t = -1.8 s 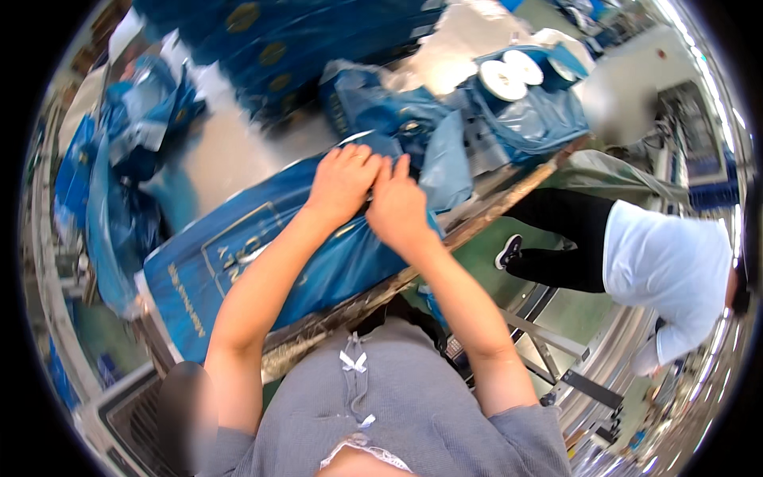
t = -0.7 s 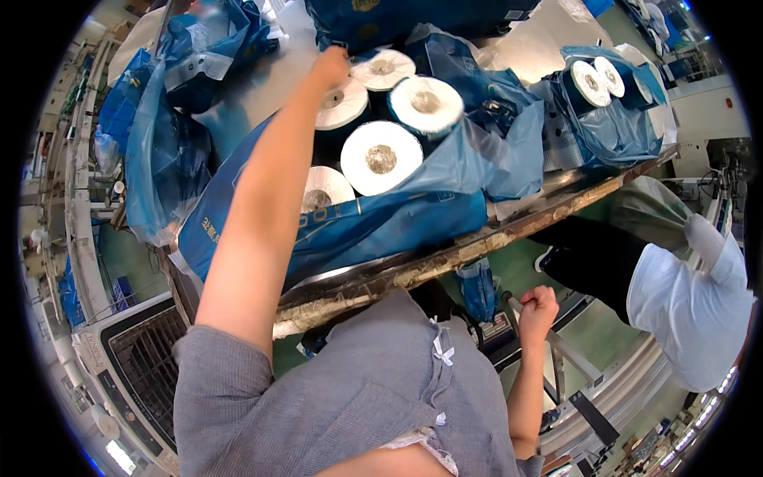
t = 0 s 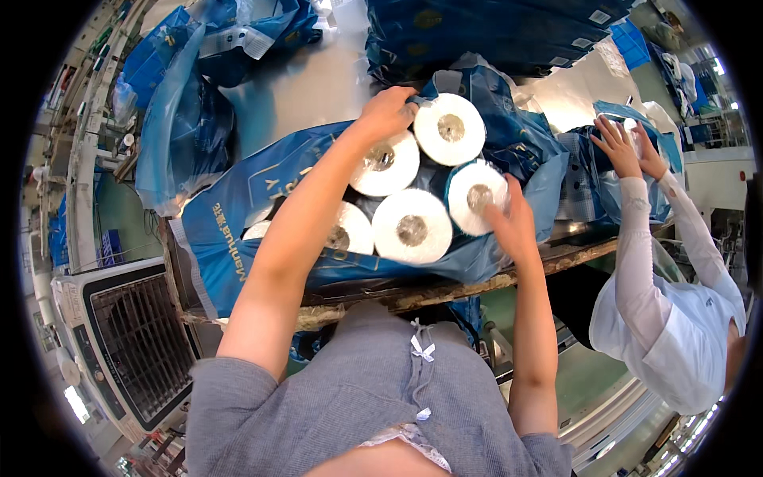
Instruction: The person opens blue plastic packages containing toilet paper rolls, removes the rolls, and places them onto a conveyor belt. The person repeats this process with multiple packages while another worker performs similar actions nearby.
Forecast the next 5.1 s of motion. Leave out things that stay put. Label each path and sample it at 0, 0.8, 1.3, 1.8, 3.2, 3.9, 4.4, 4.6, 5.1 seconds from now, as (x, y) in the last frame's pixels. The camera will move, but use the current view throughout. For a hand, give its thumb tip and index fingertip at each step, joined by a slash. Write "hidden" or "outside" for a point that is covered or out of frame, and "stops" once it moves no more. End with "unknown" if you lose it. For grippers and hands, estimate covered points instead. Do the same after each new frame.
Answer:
blue plastic toilet paper package: (340, 215) (502, 293) (502, 293) (502, 293) (502, 293) (328, 206) (349, 217) (396, 222) (434, 210)
pair of blue-wrapped toilet rolls: (464, 163) (433, 204) (526, 340) outside outside hidden hidden hidden hidden
pair of blue-wrapped toilet rolls: (397, 194) (377, 221) (409, 218) (516, 474) outside outside hidden hidden hidden
pair of blue-wrapped toilet rolls: (340, 227) (340, 227) (340, 227) (340, 227) (340, 227) (340, 227) (340, 227) (340, 227) (400, 231)
left hand: (410, 108)/(413, 98) (377, 258)/(396, 215) (423, 229)/(439, 163) outside outside (200, 228)/(177, 214) (244, 216)/(222, 192) (321, 178)/(305, 127) (377, 152)/(373, 147)
right hand: (485, 206)/(502, 177) (447, 223)/(446, 218) (518, 409)/(558, 404) outside outside outside (401, 280)/(405, 249) (401, 317)/(387, 307) (385, 259)/(375, 229)

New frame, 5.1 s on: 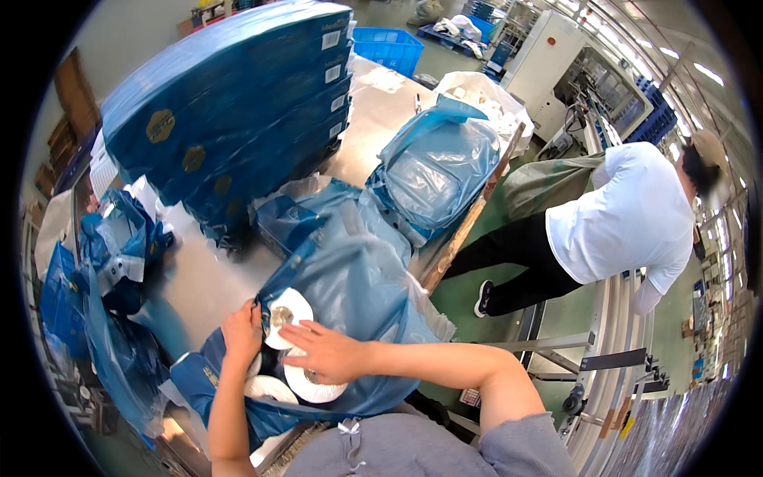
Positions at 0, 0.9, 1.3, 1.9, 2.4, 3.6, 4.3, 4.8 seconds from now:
blue plastic toilet paper package: (322, 316) (309, 323) (296, 321) stops
pair of blue-wrapped toilet rolls: (300, 347) (335, 330) (352, 322) (345, 339) (343, 342) (453, 415) (449, 366) (369, 283)
pair of blue-wrapped toilet rolls: (265, 384) (265, 384) (257, 349) (259, 357) (261, 362) (230, 330) (237, 346) (227, 353)
left hand: (255, 307)/(252, 305) (231, 279)/(229, 287) (261, 340)/(256, 322) (271, 390)/(268, 362) (275, 397)/(272, 366) (210, 340)/(227, 318) (212, 337)/(227, 323) (205, 340)/(222, 326)
right hand: (313, 372)/(289, 358) (334, 352)/(320, 327) (347, 343)/(340, 314) (340, 357)/(333, 332) (337, 363)/(329, 335) (480, 404)/(476, 389) (486, 345)/(464, 326) (448, 279)/(418, 264)

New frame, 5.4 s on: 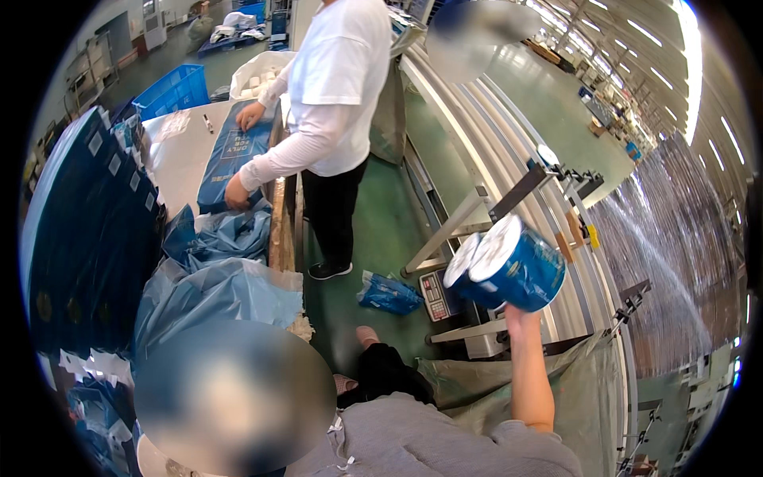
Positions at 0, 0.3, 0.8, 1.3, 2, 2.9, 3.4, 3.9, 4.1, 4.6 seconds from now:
blue plastic toilet paper package: (215, 308) (215, 308) (215, 308) (215, 308) (215, 308) (204, 366) (223, 392) (208, 377) (211, 382) (235, 365)
pair of blue-wrapped toilet rolls: (503, 267) (574, 207) (611, 249) (599, 298) hidden hidden hidden hidden hidden hidden
pair of blue-wrapped toilet rolls: (227, 411) (488, 295) (571, 228) (561, 235) (582, 204) (582, 204) hidden hidden hidden hidden
left hand: (172, 407)/(175, 389) (261, 330)/(268, 311) (575, 247)/(577, 225) (570, 241)/(568, 231) (336, 350)/(312, 340) (221, 438)/(180, 442) (195, 438)/(169, 424) (171, 431)/(174, 430) (175, 429)/(175, 427) (218, 451)/(217, 449)
right hand: (531, 273)/(528, 259) (591, 230)/(589, 223) (619, 237)/(623, 254) (604, 281)/(608, 292) (577, 294)/(576, 294) (239, 451)/(208, 427) (267, 449)/(264, 442) (312, 430)/(308, 432) (292, 447)/(288, 437) (244, 449)/(206, 439)

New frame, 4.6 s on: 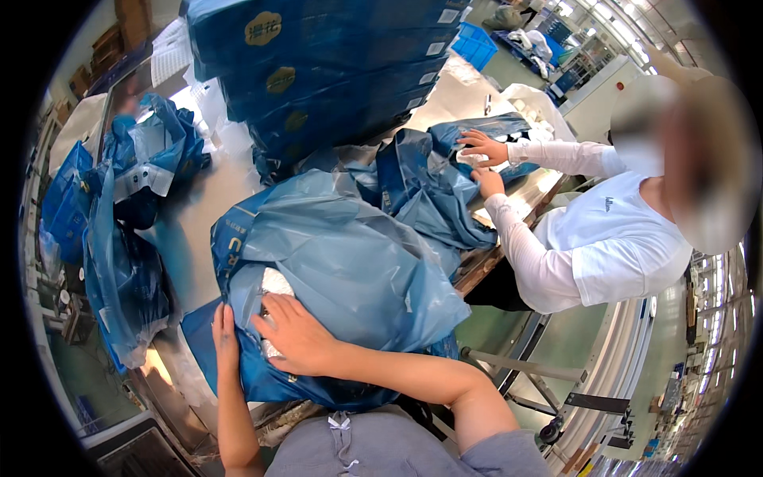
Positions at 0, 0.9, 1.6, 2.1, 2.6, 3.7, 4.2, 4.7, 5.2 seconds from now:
blue plastic toilet paper package: (334, 286) (270, 349) (227, 192) (234, 224) stops
blue plastic toilet paper package: (209, 340) (209, 340) (209, 340) (209, 340) (209, 340) (276, 345) (254, 360) (277, 330) (284, 327)
pair of blue-wrapped toilet rolls: (277, 312) (312, 285) (547, 399) (610, 467) outside hidden hidden hidden hidden
left hand: (227, 310)/(225, 303) (190, 332)/(196, 317) (133, 191)/(125, 176) (268, 299)/(250, 278) (243, 305)/(223, 288) (302, 347)/(274, 324) (267, 381)/(232, 363) (260, 382)/(229, 364) (353, 301)/(341, 293)
right hand: (274, 358)/(254, 317) (331, 324)/(304, 287) (553, 429)/(556, 406) outside outside unknown

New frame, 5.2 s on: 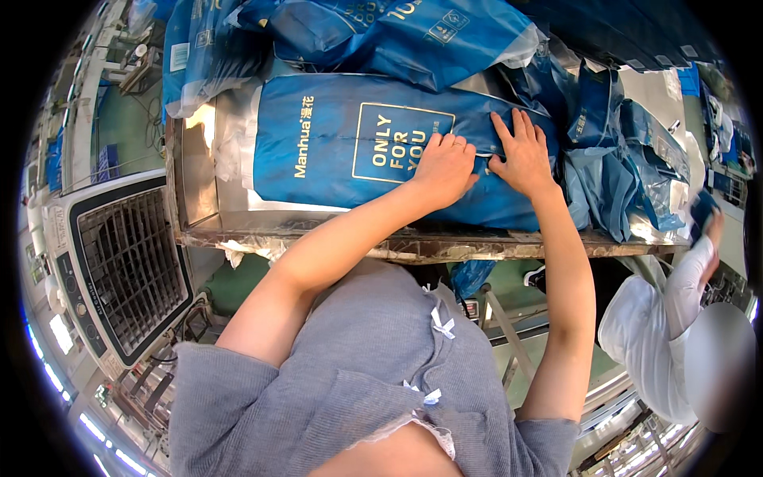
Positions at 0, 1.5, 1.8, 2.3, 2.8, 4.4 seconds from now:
blue plastic toilet paper package: (399, 149) (370, 126) (363, 130) (367, 103) (408, 108) (428, 153)
left hand: (473, 174)/(468, 157) (482, 227)/(490, 217) (448, 269)/(460, 266) (307, 116)/(291, 83) (275, 107)/(265, 69) (300, 89)/(302, 82)
right hand: (503, 149)/(499, 113) (512, 175)/(514, 177) (544, 119)/(545, 122) (570, 99)/(570, 96) (301, 150)/(314, 122) (314, 227)/(327, 224)

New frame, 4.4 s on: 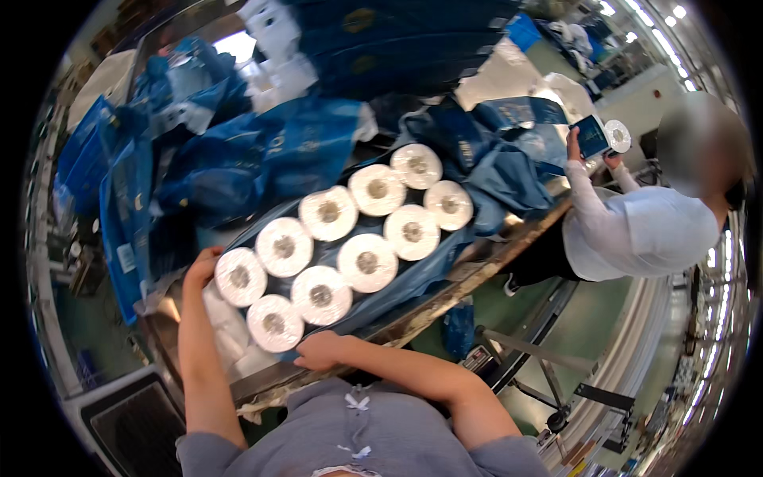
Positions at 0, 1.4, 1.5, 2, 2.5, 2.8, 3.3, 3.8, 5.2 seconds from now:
blue plastic toilet paper package: (352, 262) (463, 222) stops
pair of blue-wrapped toilet rolls: (432, 185) (404, 193) (413, 194) (455, 261) (562, 377) (595, 471) outside outside hidden
pair of blue-wrapped toilet rolls: (395, 211) (392, 204) (381, 194) (343, 277) (503, 280) (588, 388) (585, 455) (570, 441) hidden
left hand: (231, 260)/(229, 253) (395, 231)/(385, 202) (383, 228)/(365, 189) (420, 249)/(400, 220) (537, 317)/(533, 298) (609, 387)/(601, 383) (576, 463)/(587, 457) (563, 453)/(574, 440) (358, 271)/(355, 250)
right hand: (304, 366)/(313, 358) (401, 207)/(393, 203) (412, 210)/(396, 202) (470, 259)/(462, 232) (562, 394)/(564, 385) outside outside outside (459, 279)/(454, 264)

